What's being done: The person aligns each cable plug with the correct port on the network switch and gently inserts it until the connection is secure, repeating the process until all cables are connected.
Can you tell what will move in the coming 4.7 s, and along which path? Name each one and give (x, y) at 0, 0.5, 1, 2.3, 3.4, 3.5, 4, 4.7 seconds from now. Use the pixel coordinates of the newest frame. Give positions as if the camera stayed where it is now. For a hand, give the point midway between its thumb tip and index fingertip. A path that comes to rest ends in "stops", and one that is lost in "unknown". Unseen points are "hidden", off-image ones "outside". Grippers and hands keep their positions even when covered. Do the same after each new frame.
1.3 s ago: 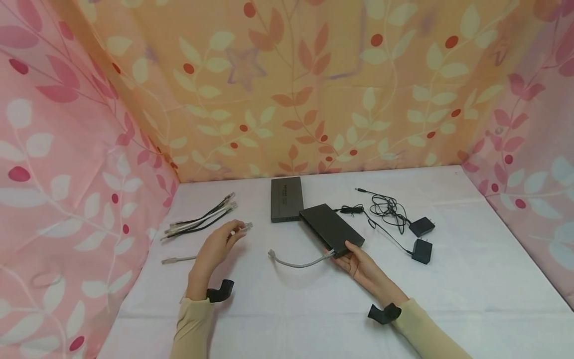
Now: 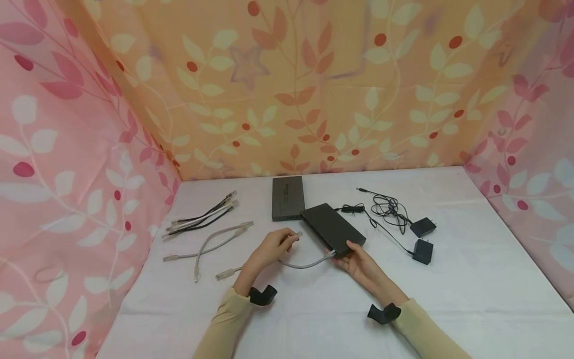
short gray ethernet cable: (258, 258) (271, 262) (281, 262) (287, 265) (291, 266) (292, 267) (296, 273) (299, 270)
left hand: (296, 241) (314, 246) (322, 250) (325, 253) (328, 253) (328, 254) (332, 254) (334, 252)

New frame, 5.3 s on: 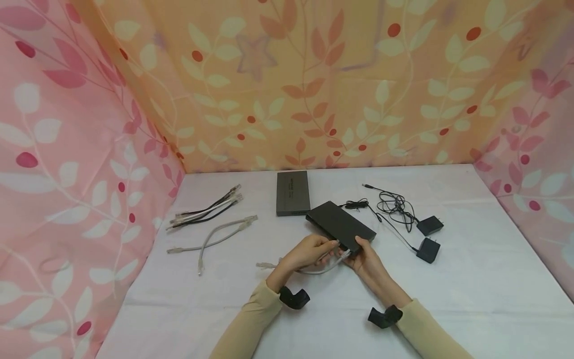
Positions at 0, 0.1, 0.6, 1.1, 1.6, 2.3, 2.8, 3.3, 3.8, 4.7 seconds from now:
short gray ethernet cable: (215, 229) (215, 229) (215, 229) (215, 229) (215, 229) (212, 232) (211, 229) (213, 226) (216, 225) (248, 231)
left hand: (334, 252) (334, 252) (319, 242) (271, 217) (245, 217) (241, 220) (237, 213) (238, 209) (243, 210) (278, 212)

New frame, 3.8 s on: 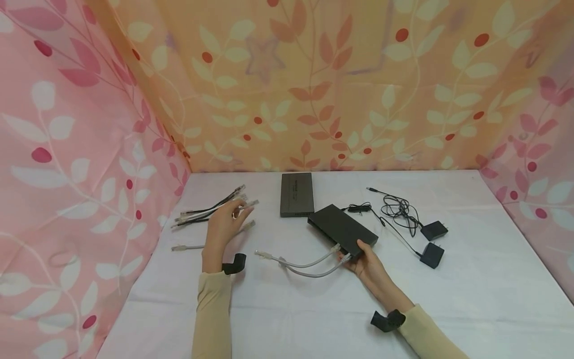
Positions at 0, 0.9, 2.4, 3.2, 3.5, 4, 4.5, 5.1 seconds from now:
black network switch: (343, 230) (343, 230) (342, 230) (342, 230) (342, 229) (342, 228) (337, 220) (338, 218)
short gray ethernet cable: (221, 223) (253, 230) (288, 275) (287, 276) (287, 276) (288, 276) (290, 270) (293, 269)
left hand: (248, 210) (282, 213) (323, 249) (324, 249) (325, 249) (326, 247) (324, 240) (326, 238)
right hand: (355, 240) (355, 240) (354, 239) (354, 238) (354, 239) (353, 237) (350, 231) (347, 227)

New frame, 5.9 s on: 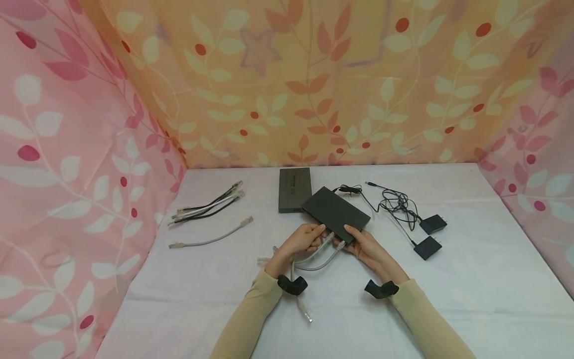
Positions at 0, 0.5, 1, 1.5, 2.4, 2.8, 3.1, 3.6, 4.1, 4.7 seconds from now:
short gray ethernet cable: (213, 240) (213, 240) (213, 240) (213, 240) (209, 243) (209, 240) (205, 236) (205, 230) (221, 232) (249, 247)
left hand: (324, 235) (323, 235) (301, 225) (265, 217) (241, 224) (240, 219) (238, 214) (237, 208) (255, 213) (283, 226)

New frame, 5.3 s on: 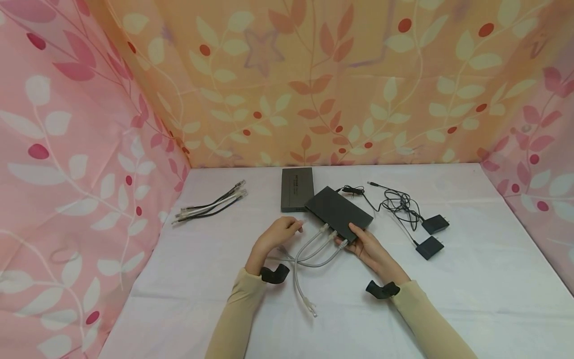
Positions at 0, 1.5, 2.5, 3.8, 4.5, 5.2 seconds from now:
black network switch: (339, 213) (339, 213) (338, 215) (342, 217) (351, 222) (350, 220)
short gray ethernet cable: (268, 248) (284, 258) (284, 262) (299, 270) stops
left hand: (301, 229) (317, 227) (318, 229) (318, 216) (327, 220) (323, 218)
right hand: (349, 222) (348, 224) (346, 228) (349, 229) (368, 234) (377, 225)

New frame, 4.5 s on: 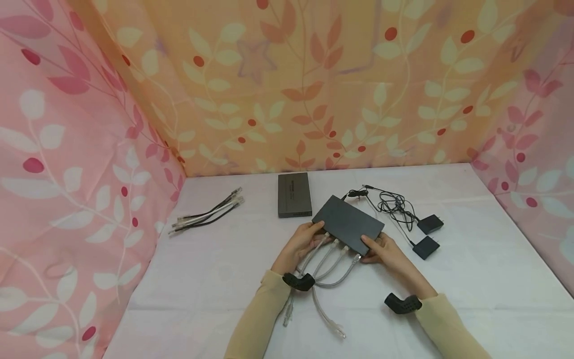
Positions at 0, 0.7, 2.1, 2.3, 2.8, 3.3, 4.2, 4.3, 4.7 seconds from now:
black network switch: (348, 224) (347, 223) (347, 224) (347, 224) (347, 224) (346, 224) (347, 220) (348, 219) (349, 209)
black power adapter with cord: (426, 247) (426, 247) (426, 247) (425, 248) (411, 235) (369, 215) (359, 216) (359, 214) (359, 202)
right hand: (365, 236) (373, 227) (414, 234) (424, 249) (411, 238) (368, 215) (357, 228) (358, 225) (359, 212)

